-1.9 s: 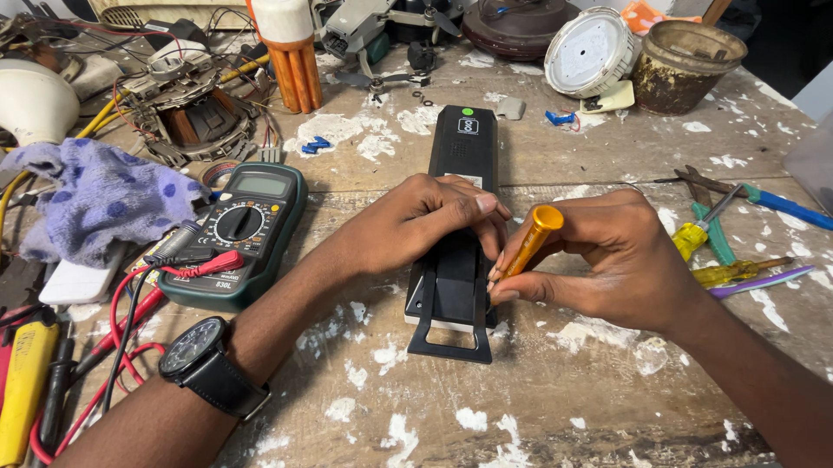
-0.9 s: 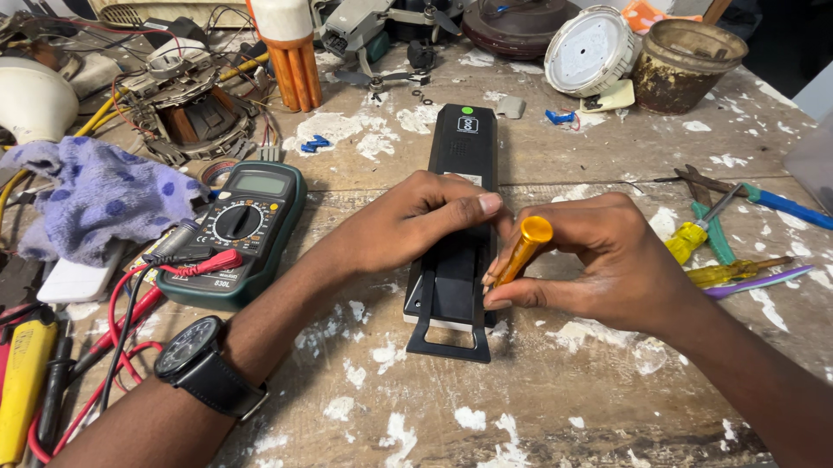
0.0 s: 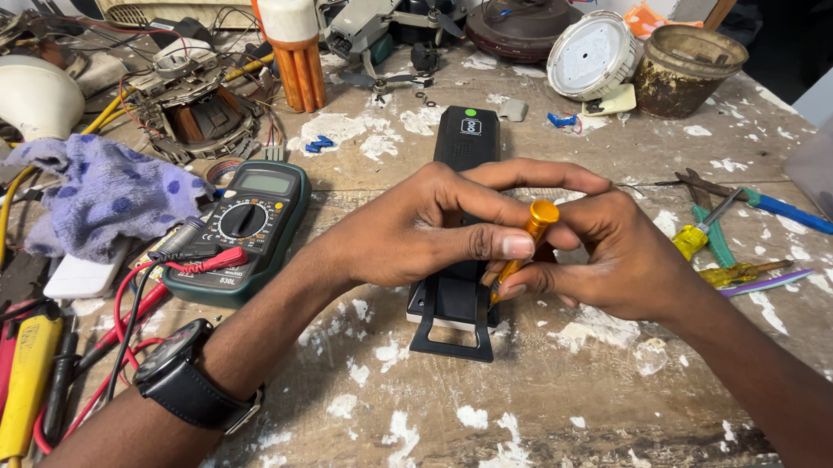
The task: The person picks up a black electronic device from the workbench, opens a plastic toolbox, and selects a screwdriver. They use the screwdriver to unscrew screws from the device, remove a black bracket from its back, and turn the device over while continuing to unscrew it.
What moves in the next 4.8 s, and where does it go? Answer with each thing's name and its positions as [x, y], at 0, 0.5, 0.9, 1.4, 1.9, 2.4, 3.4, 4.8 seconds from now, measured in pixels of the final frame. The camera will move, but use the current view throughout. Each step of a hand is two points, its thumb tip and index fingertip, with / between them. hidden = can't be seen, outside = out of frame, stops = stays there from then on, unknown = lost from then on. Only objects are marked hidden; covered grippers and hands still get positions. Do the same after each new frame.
gold precision screwdriver: [523, 247] [520, 252] [524, 257] [533, 254] [519, 252] [518, 251] [513, 241] [461, 131]
left hand: [522, 247]/[551, 253] [520, 272]/[533, 250] [527, 282]/[515, 260] [526, 260]/[552, 266] [522, 300]/[488, 270] [523, 298]/[512, 279] [508, 268]/[535, 258] [453, 119]/[486, 124]
right hand: [523, 285]/[536, 273] [520, 276]/[507, 285] [514, 297]/[498, 296] [523, 280]/[513, 292] [512, 283]/[500, 262] [520, 308]/[497, 270] [520, 280]/[500, 259] [523, 212]/[510, 203]

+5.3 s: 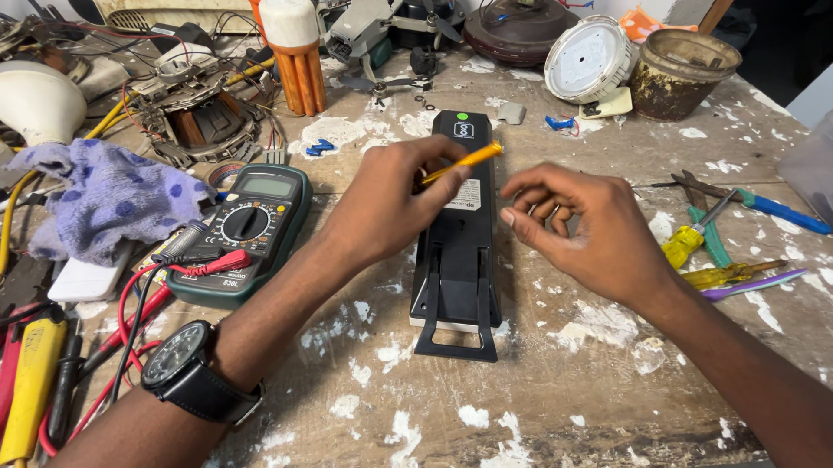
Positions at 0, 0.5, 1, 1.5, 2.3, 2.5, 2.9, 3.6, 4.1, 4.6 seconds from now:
black and white LED emergency lamp: [457, 221] [457, 221] [458, 222] [459, 220] [464, 212] [465, 205] [502, 213] [518, 208] [559, 183] [571, 156]
gold precision screwdriver: [458, 165] [490, 211] [615, 219] [555, 214] [562, 203] [612, 213] [626, 196] [635, 189] [656, 191] [657, 186]
left hand: [465, 170]/[465, 158] [503, 230]/[503, 202] [456, 186]/[424, 153] [463, 210]/[427, 224] [455, 189]/[449, 166] [456, 180]/[460, 168] [474, 202]/[475, 171] [492, 213]/[485, 157] [490, 283]/[494, 163] [487, 270]/[502, 158]
right hand: [511, 224]/[509, 197] [520, 220]/[513, 201] [606, 122]/[583, 176] [501, 229]/[532, 235] [508, 213]/[536, 217] [577, 141]/[566, 156] [616, 112]/[582, 138] [654, 96]/[606, 130] [726, 87]/[656, 107] [740, 85]/[664, 100]

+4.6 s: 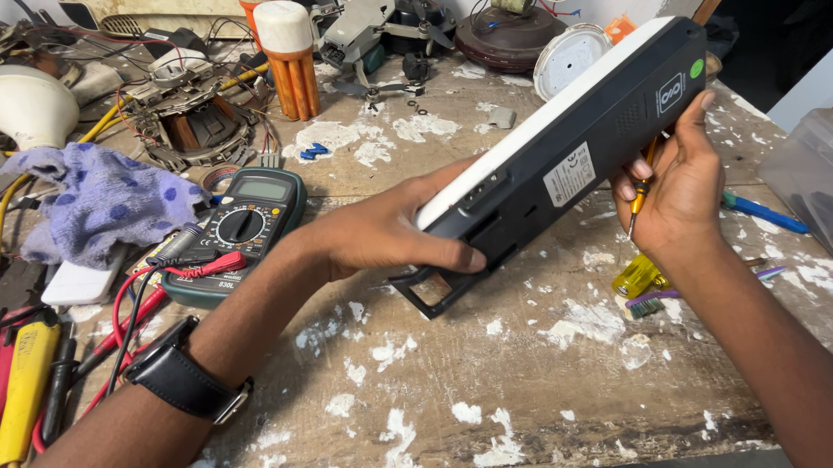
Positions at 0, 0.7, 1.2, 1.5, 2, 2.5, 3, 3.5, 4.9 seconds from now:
black and white LED emergency lamp: [557, 159] [528, 168] [497, 196] [482, 207] [481, 221] [481, 228] [480, 239] [477, 235] [485, 229]
gold precision screwdriver: [642, 187] [623, 203] [627, 214] [631, 221] [607, 193] [607, 198] [603, 206] [601, 206] [614, 202]
left hand: [477, 268]/[492, 161] [444, 199]/[456, 157] [422, 215]/[438, 171] [416, 226]/[438, 177] [408, 255]/[450, 193] [401, 291]/[459, 202] [387, 318]/[468, 204] [386, 308]/[465, 194] [396, 284]/[431, 199]
right hand: [717, 91]/[647, 105] [683, 107]/[602, 131] [611, 116]/[572, 169] [599, 126]/[582, 199] [557, 227]/[542, 194] [553, 256]/[538, 193] [565, 286]/[544, 205] [570, 291]/[544, 211] [575, 259]/[548, 197]

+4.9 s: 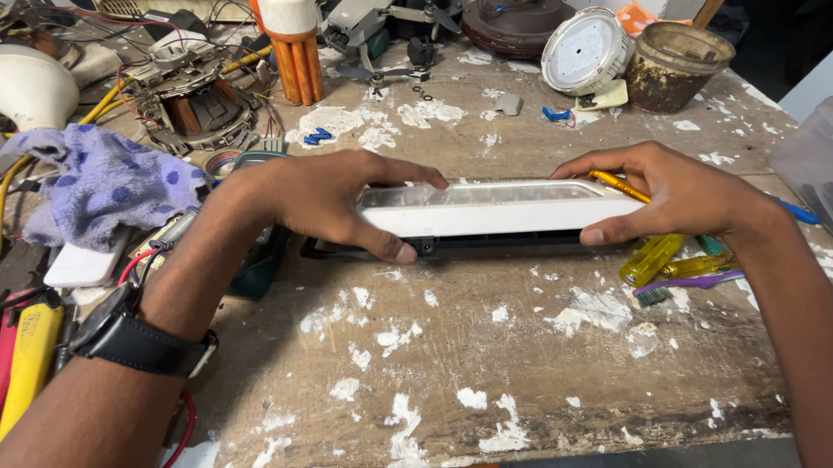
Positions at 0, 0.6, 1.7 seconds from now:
gold precision screwdriver: [625, 189] [601, 172] [621, 145]
left hand: [403, 269]/[437, 184] [408, 236]/[426, 182] [408, 224]/[421, 182]
right hand: [584, 246]/[556, 184] [587, 217]/[556, 180] [610, 147]/[595, 124]

